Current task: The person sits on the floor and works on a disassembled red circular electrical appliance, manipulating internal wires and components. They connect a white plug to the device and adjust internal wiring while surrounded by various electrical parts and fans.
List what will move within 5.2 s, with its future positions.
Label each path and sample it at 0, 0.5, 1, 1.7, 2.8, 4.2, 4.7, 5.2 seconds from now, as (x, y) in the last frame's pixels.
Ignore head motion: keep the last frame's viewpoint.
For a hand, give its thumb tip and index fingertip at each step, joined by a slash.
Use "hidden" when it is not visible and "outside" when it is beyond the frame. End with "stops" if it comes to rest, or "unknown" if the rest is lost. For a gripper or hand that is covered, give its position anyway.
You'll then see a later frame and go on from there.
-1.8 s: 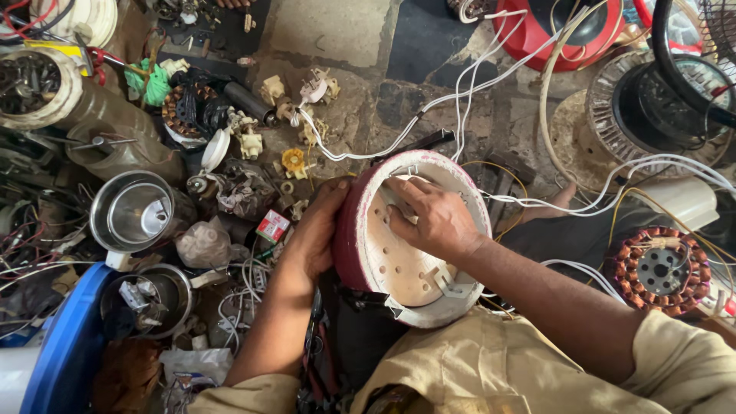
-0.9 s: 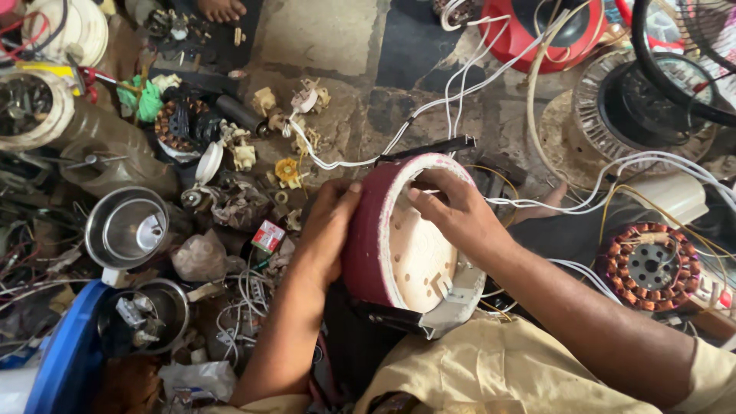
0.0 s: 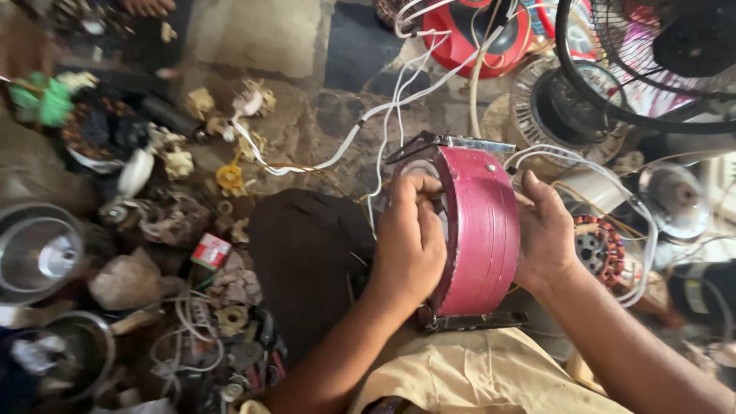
red round electric stove with ceramic plate: (466, 232) (442, 219) (437, 215) (394, 225) (386, 228) (387, 231) stops
left hand: (428, 201)/(433, 180) (418, 193)/(420, 172) (413, 194)/(421, 168) (318, 194)/(335, 186) (317, 195)/(331, 186) (310, 197)/(327, 188) (314, 196)/(331, 187) (326, 194)/(341, 184)
right hand: (531, 178)/(473, 182) (528, 171)/(496, 164) (525, 170)/(472, 167) (394, 216)/(396, 175) (373, 207)/(373, 190) (373, 208)/(375, 186) (374, 209)/(372, 191) (364, 203)/(371, 195)

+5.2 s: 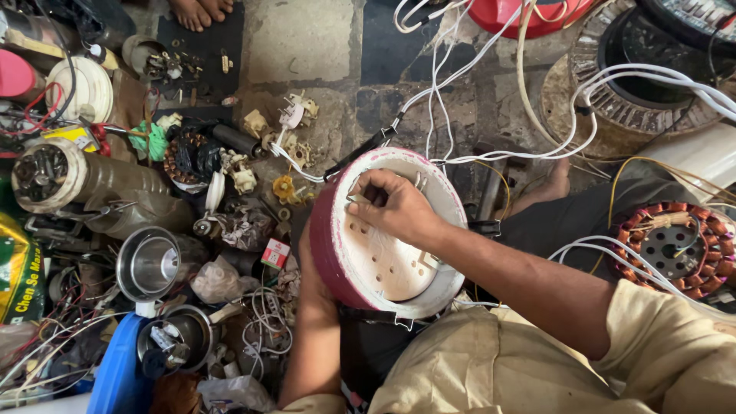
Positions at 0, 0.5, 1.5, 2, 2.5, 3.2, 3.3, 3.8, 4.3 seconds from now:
left hand: (317, 206)/(338, 191) (312, 210)/(331, 199) (310, 208)/(331, 194) (312, 209)/(333, 196) (301, 211)/(332, 200) (303, 210)/(330, 203) (301, 210)/(328, 201) stops
right hand: (349, 210)/(357, 200) (348, 221)/(354, 190) (349, 224)/(350, 199) (353, 222)/(350, 198) (352, 230)/(358, 190) (349, 271)/(375, 182) (348, 271)/(376, 182) (346, 268)/(355, 190) (349, 265)/(343, 201)

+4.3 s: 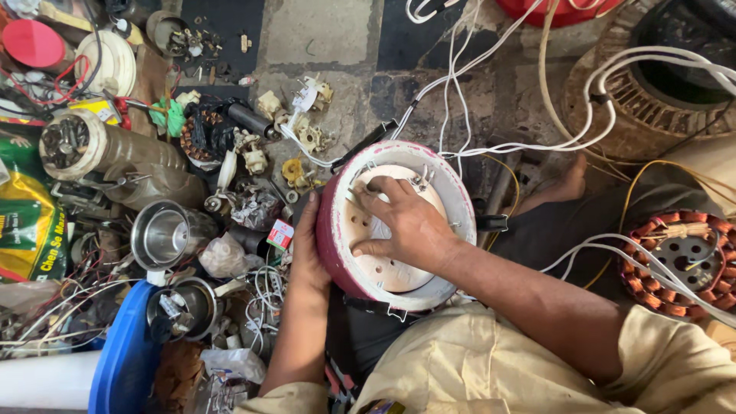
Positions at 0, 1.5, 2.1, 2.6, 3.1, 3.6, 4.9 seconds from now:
left hand: (312, 196)/(340, 189) (316, 199)/(342, 194) (317, 199)/(343, 194) (318, 198)/(342, 193) (319, 200)/(343, 195) (318, 199)/(344, 192) (324, 205)/(345, 199)
right hand: (359, 256)/(357, 192) (360, 261)/(356, 195) (362, 260)/(356, 194) (375, 226)/(357, 192) (382, 223)/(360, 199) (385, 225)/(360, 193) (382, 219)/(381, 184)

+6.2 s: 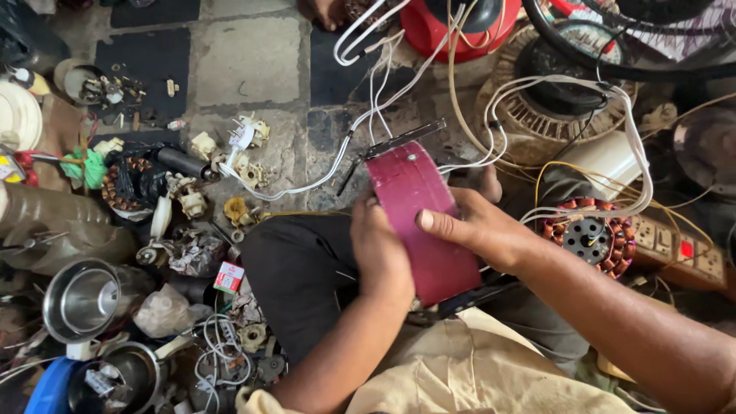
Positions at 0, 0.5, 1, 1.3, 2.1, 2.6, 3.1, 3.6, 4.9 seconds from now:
red round electric stove with ceramic plate: (420, 221) (442, 201) (438, 200) (442, 199) (446, 195) (440, 192) (400, 207) (391, 204) (368, 153)
left hand: (377, 194)/(389, 174) (409, 187)/(404, 162) (400, 183)/(398, 174) (413, 171)/(418, 167) (410, 169)/(413, 167) (404, 170)/(404, 170) (359, 203)/(374, 198) (310, 219)/(337, 200) (350, 122)/(362, 129)
right hand: (429, 221)/(420, 209) (467, 202)/(452, 185) (483, 186)/(466, 174) (481, 187)/(462, 181) (492, 186)/(475, 176) (495, 175)/(480, 170) (414, 220)/(412, 205) (363, 255)/(366, 203) (385, 157)/(380, 136)

